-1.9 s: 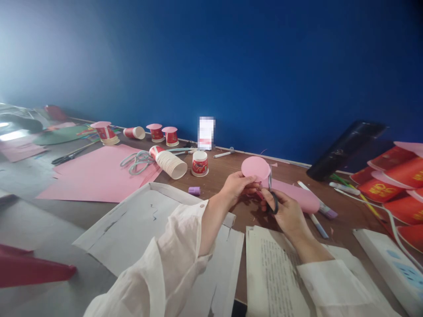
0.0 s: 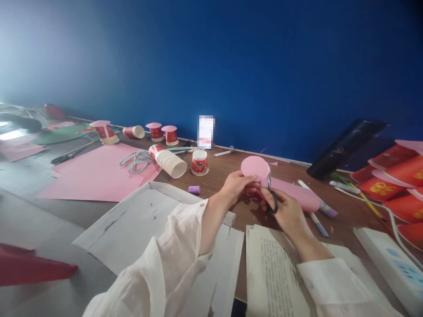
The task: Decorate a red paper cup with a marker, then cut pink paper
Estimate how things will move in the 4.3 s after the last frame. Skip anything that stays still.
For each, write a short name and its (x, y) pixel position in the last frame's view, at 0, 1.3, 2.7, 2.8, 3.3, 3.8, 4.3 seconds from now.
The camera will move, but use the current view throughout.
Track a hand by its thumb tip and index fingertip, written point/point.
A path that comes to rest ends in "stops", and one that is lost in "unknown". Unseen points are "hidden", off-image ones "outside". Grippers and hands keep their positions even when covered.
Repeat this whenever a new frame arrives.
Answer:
left hand: (258, 176)/(256, 176) (258, 176)/(255, 176) (260, 176)/(256, 177) (260, 175)/(256, 177) (257, 176)/(255, 176) (253, 170)/(247, 172) (251, 168)/(243, 173)

